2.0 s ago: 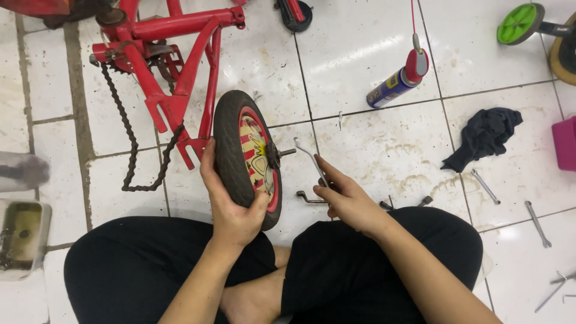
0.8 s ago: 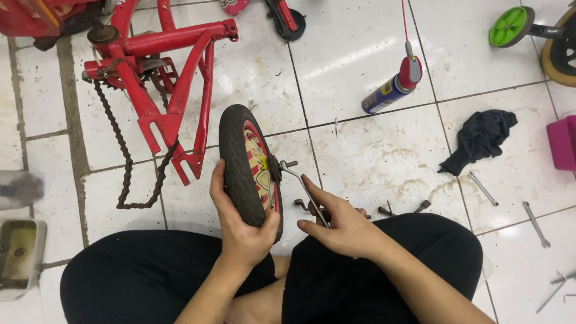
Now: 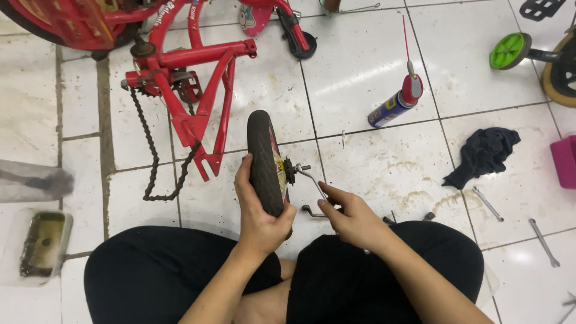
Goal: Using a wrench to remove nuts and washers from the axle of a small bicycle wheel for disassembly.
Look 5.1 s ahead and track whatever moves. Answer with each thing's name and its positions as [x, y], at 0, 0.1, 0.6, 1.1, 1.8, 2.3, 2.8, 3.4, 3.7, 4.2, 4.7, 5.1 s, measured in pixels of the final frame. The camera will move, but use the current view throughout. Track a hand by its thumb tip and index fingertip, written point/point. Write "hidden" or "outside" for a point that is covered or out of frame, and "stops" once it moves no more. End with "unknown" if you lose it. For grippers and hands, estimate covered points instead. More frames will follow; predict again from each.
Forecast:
small bicycle wheel with red rim: [268, 167] [265, 174] [258, 176] [256, 171] [259, 170] [266, 167] [263, 165] [262, 166] [257, 175] [257, 180] [297, 180] [294, 178]
silver offset ring wrench: [324, 196] [330, 194] [355, 184] [324, 180] [320, 192] [321, 188] [314, 197] [308, 211] [307, 217] [333, 209] hidden hidden
left hand: [286, 204]/[251, 154] [284, 206]/[243, 155] [272, 205]/[227, 156] [271, 199]/[226, 153] [273, 200]/[229, 155] [286, 203]/[246, 157] [285, 201]/[251, 154] [287, 198]/[248, 150] [282, 199]/[237, 151] [281, 203]/[231, 159] [326, 223]/[305, 193] [322, 224]/[303, 199]
right hand: [324, 202]/[322, 187] [332, 197]/[329, 187] [390, 175]/[352, 175] [329, 190]/[326, 173] [315, 215]/[314, 180] [312, 210]/[314, 180] [306, 218]/[314, 184] [302, 220]/[311, 181] [304, 215]/[309, 179] [320, 191]/[332, 184] [321, 202]/[328, 183] [351, 171]/[343, 167]

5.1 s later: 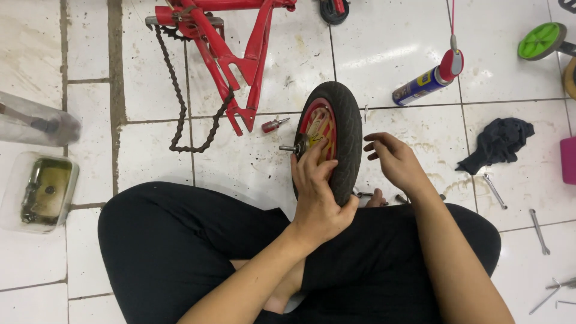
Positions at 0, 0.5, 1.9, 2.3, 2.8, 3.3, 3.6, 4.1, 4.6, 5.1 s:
small bicycle wheel with red rim: [328, 142] [332, 150] [333, 150] [318, 141] [304, 137] [300, 142] [304, 133] [314, 124] stops
silver offset ring wrench: hidden hidden hidden [359, 168] [343, 159] [379, 145] [406, 184] [387, 158] [381, 152] [387, 162]
left hand: [349, 192]/[339, 163] [305, 165]/[276, 150] [303, 158]/[304, 150] [369, 204]/[315, 134] [315, 164]/[286, 121] [306, 170]/[282, 123] [309, 164]/[284, 116] [317, 163]/[297, 118] [316, 171]/[302, 122] [318, 164]/[304, 115]
right hand: [377, 144]/[367, 140] [347, 142]/[343, 154] [339, 137]/[336, 152] [334, 140]/[337, 160] [335, 166]/[338, 156] [355, 144]/[347, 140] [362, 190]/[360, 172] [338, 195]/[343, 161] [337, 192]/[339, 162] [334, 192]/[341, 160]

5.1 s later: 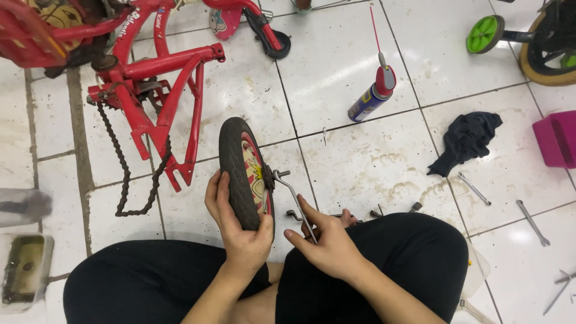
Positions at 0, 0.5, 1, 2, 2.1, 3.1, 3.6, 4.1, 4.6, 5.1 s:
small bicycle wheel with red rim: [247, 178] [246, 183] [244, 185] [241, 176] [243, 175] [244, 173] [246, 171] [247, 171] [245, 167] [240, 194]
silver offset ring wrench: [303, 216] [328, 215] [305, 226] [319, 196] [327, 195] [318, 194] [314, 193] [299, 201] [301, 211] [307, 198]
left hand: [261, 214]/[229, 174] [263, 196]/[225, 148] [259, 197]/[219, 151] [253, 193]/[215, 150] [254, 195]/[216, 152] [255, 194]/[217, 154] [258, 194]/[220, 155] [261, 200]/[226, 155] [263, 203]/[233, 155] [258, 214]/[230, 179]
right hand: [289, 236]/[295, 200] [319, 208]/[327, 190] [297, 228]/[303, 196] [314, 200]/[322, 178] [328, 186]/[320, 175] [318, 198]/[323, 176] [317, 199]/[311, 182] [289, 213]/[296, 183] [292, 199]/[297, 187] [296, 212]/[313, 192]

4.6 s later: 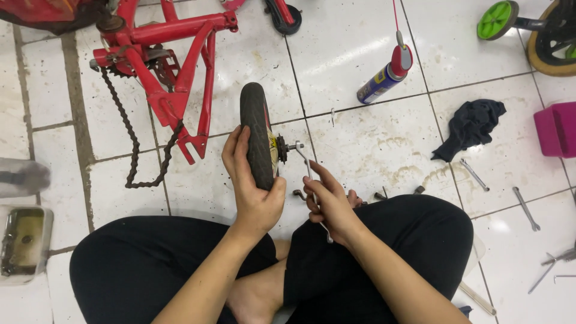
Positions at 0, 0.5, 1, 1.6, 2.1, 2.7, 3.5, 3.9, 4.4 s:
small bicycle wheel with red rim: [259, 140] [255, 166] [257, 187] [263, 179] [246, 171] [248, 168] [260, 162] [266, 153] [269, 146]
silver offset ring wrench: [313, 187] [315, 177] [321, 148] stops
dark offset ring wrench: [300, 195] [300, 195] [300, 195] [300, 195] [300, 195] [325, 176] [312, 178] [302, 166] [321, 160]
left hand: [276, 178]/[249, 125] [272, 187]/[246, 149] [267, 196]/[245, 160] [271, 192]/[248, 157] [261, 184]/[239, 164] [266, 183]/[245, 165] [279, 183]/[262, 170] [295, 192]/[287, 183] [281, 187]/[268, 174]
right hand: [304, 175]/[307, 165] [304, 191]/[320, 172] [303, 172]/[302, 168] [294, 169]/[294, 167] [315, 170]/[315, 165] [323, 164]/[321, 156] [310, 167]/[301, 155] [304, 170]/[299, 167] [324, 166]/[315, 168]

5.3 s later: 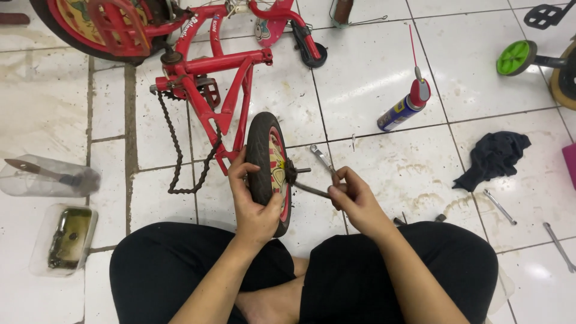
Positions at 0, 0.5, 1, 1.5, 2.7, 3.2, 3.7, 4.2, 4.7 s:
small bicycle wheel with red rim: [269, 173] [264, 173] [264, 174] [264, 172] [266, 168] [268, 167] [265, 180] [266, 184] [289, 192]
dark offset ring wrench: [322, 193] [339, 175] [339, 180] [330, 182] [322, 188] [316, 191] [324, 189] [298, 213] hidden
left hand: [276, 193]/[256, 174] [281, 196]/[262, 184] [279, 195]/[258, 187] [275, 194]/[255, 186] [289, 183]/[264, 161] [289, 185]/[275, 161] [279, 193]/[265, 176] [281, 199]/[270, 181] [314, 221]/[276, 164]
right hand: [331, 188]/[333, 188] [351, 179]/[337, 189] [339, 190]/[342, 179] [336, 194]/[330, 176] [332, 207]/[324, 183] [317, 208]/[316, 185] [325, 199]/[326, 180] [319, 221]/[300, 210] [295, 238]/[307, 202]

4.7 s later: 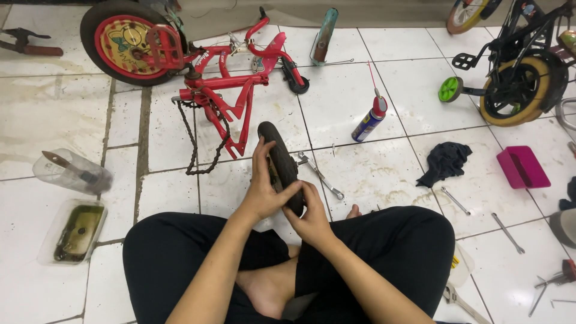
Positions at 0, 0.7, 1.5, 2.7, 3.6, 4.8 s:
small bicycle wheel with red rim: [281, 168] [290, 161] [289, 159] [300, 155] [292, 156] [299, 162]
left hand: [300, 185]/[272, 143] [269, 173]/[267, 168] [270, 171]/[265, 168] [259, 147]/[261, 154] [276, 165]/[259, 158] [284, 172]/[281, 164]
right hand: [284, 208]/[293, 180] [298, 196]/[305, 172] [296, 194]/[303, 169] [343, 173]/[344, 164] [311, 170]/[325, 164] [306, 166]/[317, 162]

